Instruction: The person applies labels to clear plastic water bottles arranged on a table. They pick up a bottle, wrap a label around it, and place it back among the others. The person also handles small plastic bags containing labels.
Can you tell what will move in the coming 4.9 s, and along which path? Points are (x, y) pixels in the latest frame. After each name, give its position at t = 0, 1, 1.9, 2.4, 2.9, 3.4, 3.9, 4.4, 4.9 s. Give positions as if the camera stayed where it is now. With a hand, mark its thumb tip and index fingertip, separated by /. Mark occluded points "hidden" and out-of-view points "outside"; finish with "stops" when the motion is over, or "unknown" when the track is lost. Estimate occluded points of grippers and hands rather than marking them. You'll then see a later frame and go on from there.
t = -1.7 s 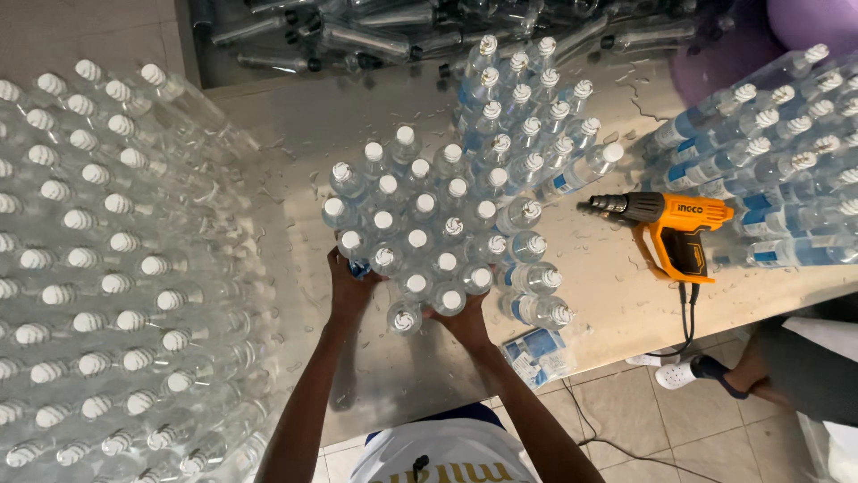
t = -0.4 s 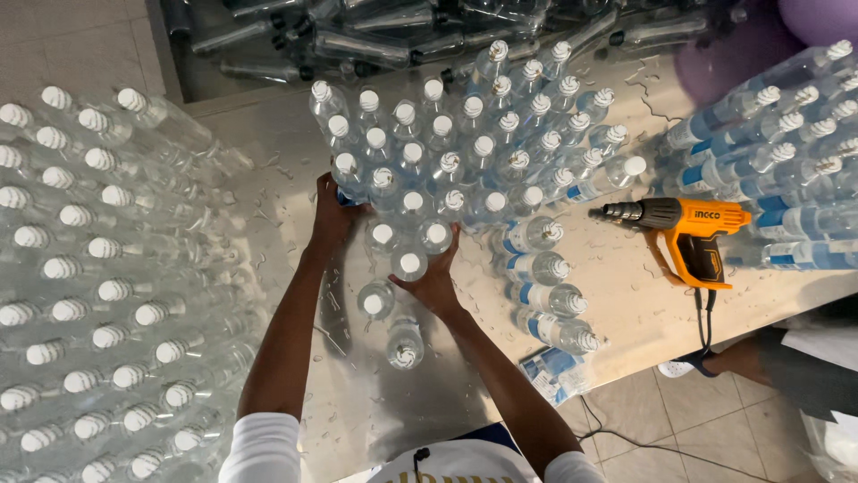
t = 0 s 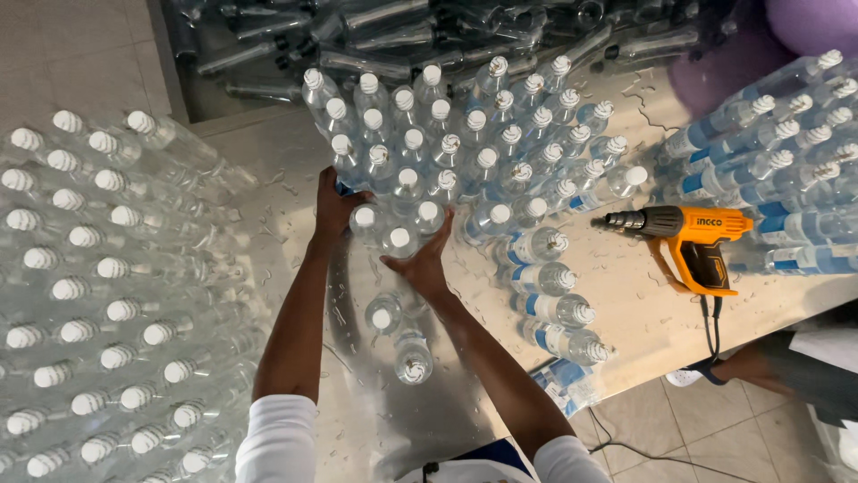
stack of blue and white labels: (345, 188) (388, 386) (424, 288) (413, 327) (390, 455) outside outside outside outside
white-capped water bottle: (413, 361) (413, 361) (449, 283) (458, 273) (458, 273) hidden hidden hidden hidden
white-capped water bottle: (385, 314) (385, 314) (421, 260) (418, 253) (418, 253) hidden hidden hidden hidden
small bunch of labelled water bottles: (551, 295) (551, 295) (517, 270) (505, 266) (486, 264) stops
clear water bottle with white cap: hidden hidden hidden hidden hidden outside (318, 456) (389, 425) (389, 425)
left hand: (388, 194)/(351, 155) (426, 398)/(379, 358) (478, 302)/(406, 256) (452, 323)/(385, 296) (377, 435)/(369, 416) outside outside outside/(341, 470) outside/(372, 448)
right hand: (373, 264)/(453, 206) (518, 391)/(535, 372) (492, 345)/(529, 277) (471, 331)/(537, 263) (464, 366)/(511, 337) outside/(280, 482) outside/(325, 449) (411, 470)/(417, 448) outside/(395, 473)

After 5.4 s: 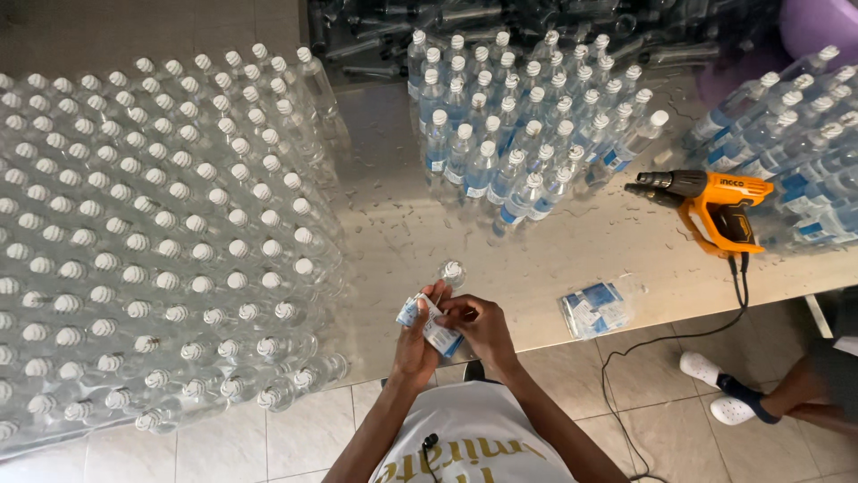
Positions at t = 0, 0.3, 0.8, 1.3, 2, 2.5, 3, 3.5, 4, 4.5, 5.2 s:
stack of blue and white labels: (430, 326) (424, 328) (421, 328) (423, 337) (419, 301) (406, 274) (413, 276) (421, 291) (424, 299) (414, 316) (385, 379)
clear water bottle with white cap: (452, 275) (452, 275) (452, 275) (452, 275) (452, 275) (452, 275) (449, 276) (451, 277) (447, 277) (451, 278) (483, 245)
blue and white sleeve label: hidden hidden (429, 309) (442, 309) (445, 288) (447, 264) (446, 277) (448, 284) (444, 285) (449, 285) (477, 255)
left hand: (423, 307)/(433, 294) (417, 310)/(425, 293) (414, 311)/(422, 294) (427, 307)/(434, 301) (443, 291)/(446, 279) (432, 267)/(431, 262) (438, 278)/(438, 267) (451, 294)/(439, 272) (448, 294)/(439, 275) (428, 303)/(420, 284) (379, 357)/(385, 338)
right hand: (434, 327)/(441, 312) (437, 325)/(438, 316) (430, 322)/(435, 309) (455, 307)/(452, 302) (461, 283)/(461, 287) (468, 268)/(470, 268) (463, 294)/(466, 279) (445, 305)/(454, 251) (443, 313)/(446, 280) (444, 306)/(454, 269) (396, 330)/(369, 334)

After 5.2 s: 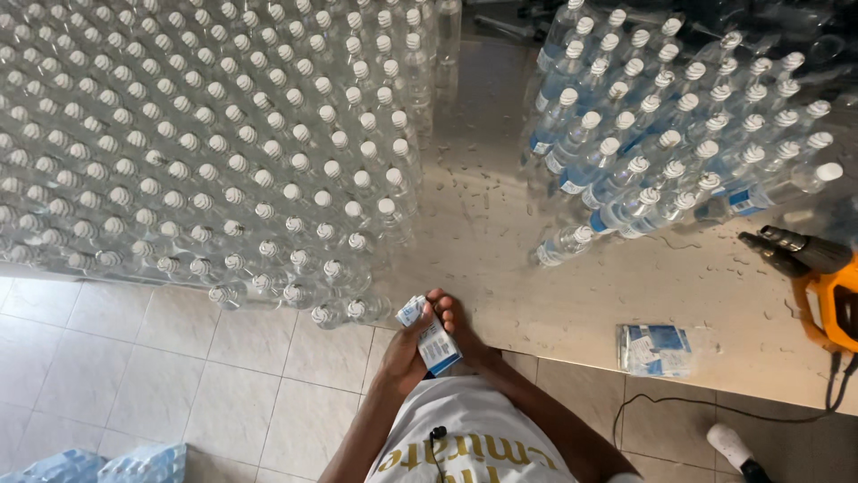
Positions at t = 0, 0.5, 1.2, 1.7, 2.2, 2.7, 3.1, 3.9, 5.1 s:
stack of blue and white labels: (430, 335) (427, 315) (460, 284) (473, 291) (477, 300) (468, 263) (476, 239) (468, 254) (469, 275)
clear water bottle with white cap: (370, 309) (408, 280) (509, 260) (509, 260) (509, 260) (509, 260) (509, 260) (510, 258) (503, 260)
blue and white sleeve label: hidden hidden hidden (492, 277) (509, 287) (500, 260) (506, 250) (510, 253) (499, 267)
left hand: (432, 313)/(442, 298) (425, 288)/(439, 279) (469, 280)/(469, 255) (473, 277)/(480, 260) (487, 284)/(498, 286) (495, 256)/(496, 258) (500, 245)/(502, 242) (491, 260)/(496, 243) (487, 279)/(491, 259)
right hand: (451, 294)/(425, 288) (439, 290)/(445, 272) (523, 294)/(512, 290) (501, 291)/(504, 289) (519, 282)/(517, 274) (524, 281)/(524, 276) (528, 274)/(529, 273) (501, 284)/(525, 234) (476, 285)/(504, 245)

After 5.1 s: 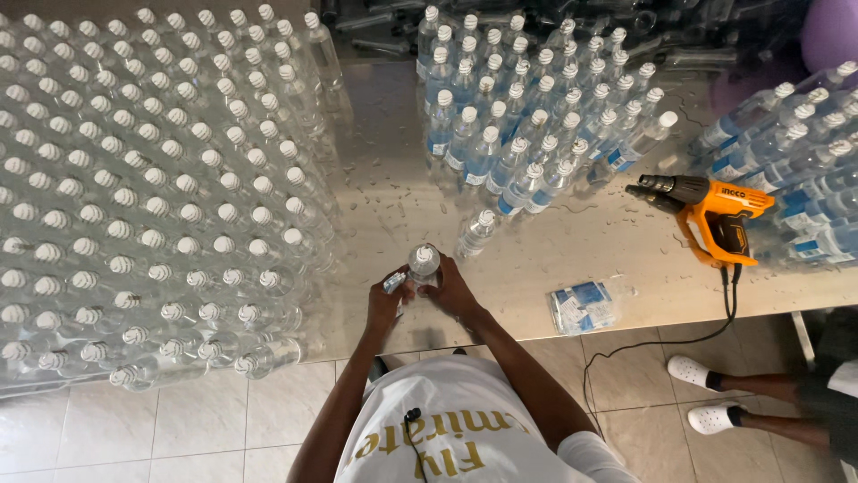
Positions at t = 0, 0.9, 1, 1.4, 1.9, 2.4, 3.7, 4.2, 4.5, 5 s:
stack of blue and white labels: (395, 286) (390, 278) (386, 286) (371, 326) (351, 349) (343, 347) (376, 309) (351, 289) (367, 291) (362, 285)
clear water bottle with white cap: (424, 263) (431, 264) (443, 267) (478, 260) stops
clear water bottle with white cap: (269, 357) (269, 357) (269, 357) (269, 357) (269, 357) (351, 307) (391, 271) stops
blue and white sleeve label: (424, 271) (432, 272) (442, 275) (470, 269) stops
left hand: (414, 286)/(412, 265) (408, 277)/(411, 268) (404, 277)/(405, 269) (367, 301)/(373, 297) (348, 324)/(362, 316) (349, 328)/(359, 313) (353, 284)/(376, 280) (359, 267)/(370, 269) (387, 281)/(390, 273) (380, 275)/(384, 277)
right hand: (402, 294)/(421, 248) (422, 297)/(447, 253) (430, 298)/(460, 259) (446, 305)/(477, 288) (340, 339)/(317, 337) (387, 291)/(348, 314) (410, 290)/(408, 283) (405, 274)/(403, 251) (390, 264)/(384, 249) (402, 258)/(404, 241)

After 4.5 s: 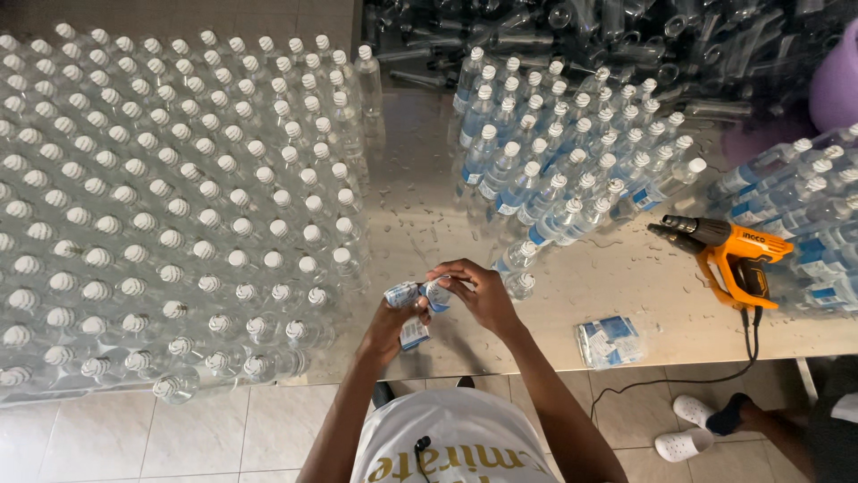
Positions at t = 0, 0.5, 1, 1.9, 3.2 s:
stack of blue and white labels: (408, 314) (403, 307) (399, 285) (401, 307) (411, 342)
left hand: (429, 305)/(430, 297) (422, 299)/(424, 300) (421, 286)/(423, 285) (424, 298)/(428, 290) (420, 319)/(423, 309)
right hand: (441, 289)/(436, 275) (448, 283)/(451, 267) (458, 278)/(448, 275) (429, 319)/(443, 274) (461, 336)/(473, 301)

